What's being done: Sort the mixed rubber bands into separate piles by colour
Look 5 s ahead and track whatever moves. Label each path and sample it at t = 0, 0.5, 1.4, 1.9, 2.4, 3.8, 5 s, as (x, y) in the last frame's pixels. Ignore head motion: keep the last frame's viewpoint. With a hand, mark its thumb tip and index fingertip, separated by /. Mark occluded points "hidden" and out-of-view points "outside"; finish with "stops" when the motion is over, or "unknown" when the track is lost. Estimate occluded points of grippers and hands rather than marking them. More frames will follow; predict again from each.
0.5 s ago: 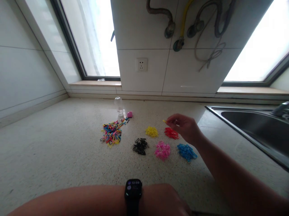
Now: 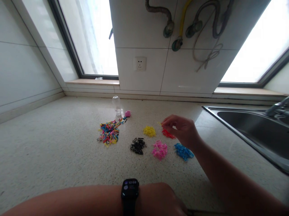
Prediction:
right hand: (163, 126)/(165, 126) (163, 127)/(166, 129) (158, 125)/(158, 125) (156, 133)/(151, 128) (162, 125)/(157, 122) (171, 125)/(164, 123) (168, 122)/(164, 122)

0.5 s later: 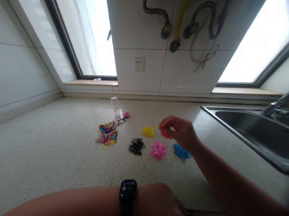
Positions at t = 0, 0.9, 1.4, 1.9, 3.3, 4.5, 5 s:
right hand: (160, 128)/(163, 129) (156, 125)/(156, 125) (155, 133)/(149, 128) (161, 125)/(155, 123) (169, 125)/(163, 124) (166, 123)/(163, 122) (165, 122)/(162, 123)

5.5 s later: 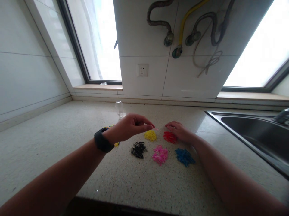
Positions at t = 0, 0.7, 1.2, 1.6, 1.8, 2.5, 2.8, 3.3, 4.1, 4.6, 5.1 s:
pink rubber band: (155, 128) (169, 138) (171, 134) (165, 129) (165, 130) (164, 129) (168, 131) (156, 149) hidden hidden hidden
left hand: (153, 128)/(153, 129) (161, 139)/(163, 136) (165, 134)/(168, 135) (162, 129)/(164, 132) (162, 130)/(163, 134) (160, 128)/(161, 134) (158, 125)/(160, 131) (152, 125)/(153, 130) (133, 109)/(135, 115) (125, 124)/(125, 123) (126, 125)/(124, 124)
right hand: (168, 126)/(165, 127) (167, 127)/(165, 127) (167, 127)/(165, 128) (168, 124)/(165, 123) (167, 129)/(163, 128) (168, 129)/(164, 131) (168, 130)/(164, 131) (159, 149)/(157, 151) (168, 128)/(166, 130) (171, 126)/(169, 128) (170, 127)/(168, 129)

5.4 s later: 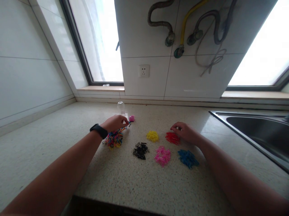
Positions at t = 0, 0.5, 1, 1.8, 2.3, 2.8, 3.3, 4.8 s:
yellow rubber band: hidden (142, 122) (154, 126) (163, 130) (163, 130) (161, 130) (149, 132) hidden
left hand: (129, 125)/(127, 125) (139, 122)/(139, 122) (151, 127)/(150, 126) (162, 129)/(159, 133) (163, 131)/(159, 134) (162, 132)/(158, 131) (149, 133)/(147, 132) (169, 176)/(171, 173)
right hand: (172, 128)/(171, 130) (172, 129)/(171, 131) (171, 129)/(170, 131) (164, 134)/(164, 131) (165, 131)/(165, 133) (163, 130)/(163, 132) (166, 127)/(163, 131) (175, 125)/(173, 127)

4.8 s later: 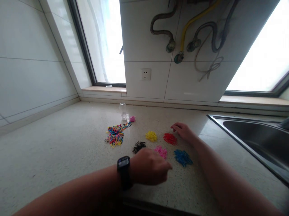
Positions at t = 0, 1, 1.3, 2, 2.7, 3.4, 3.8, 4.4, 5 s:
black rubber band: hidden hidden (123, 136) (135, 125) (163, 123) (154, 135) (154, 138) (147, 143) (145, 149)
left hand: (165, 172)/(166, 169) outside/(174, 207) outside/(176, 207) outside/(174, 206) (177, 214)/(173, 206) (178, 214)/(174, 207) (178, 215)/(173, 208) outside/(175, 208) (176, 215)/(176, 208)
right hand: (173, 126)/(171, 129) (127, 137)/(125, 137) (125, 137)/(124, 137) (138, 123)/(138, 124) (163, 125)/(163, 127) (155, 135)/(155, 136) (155, 137)/(155, 137) (150, 143)/(150, 144) (147, 150)/(148, 150)

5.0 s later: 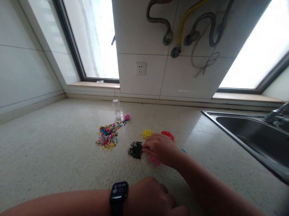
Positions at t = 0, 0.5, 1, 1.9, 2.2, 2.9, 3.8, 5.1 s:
pink rubber band: hidden hidden hidden hidden hidden hidden (157, 140) (164, 145)
left hand: outside/(177, 214) outside/(175, 214) outside/(175, 214) (147, 155)/(147, 155) (120, 130)/(119, 130) (113, 133)/(113, 133) (156, 142)/(153, 144) (160, 146)/(159, 149)
right hand: (144, 150)/(145, 150) (179, 118)/(176, 122) (173, 123)/(172, 128) (172, 124)/(171, 128) stops

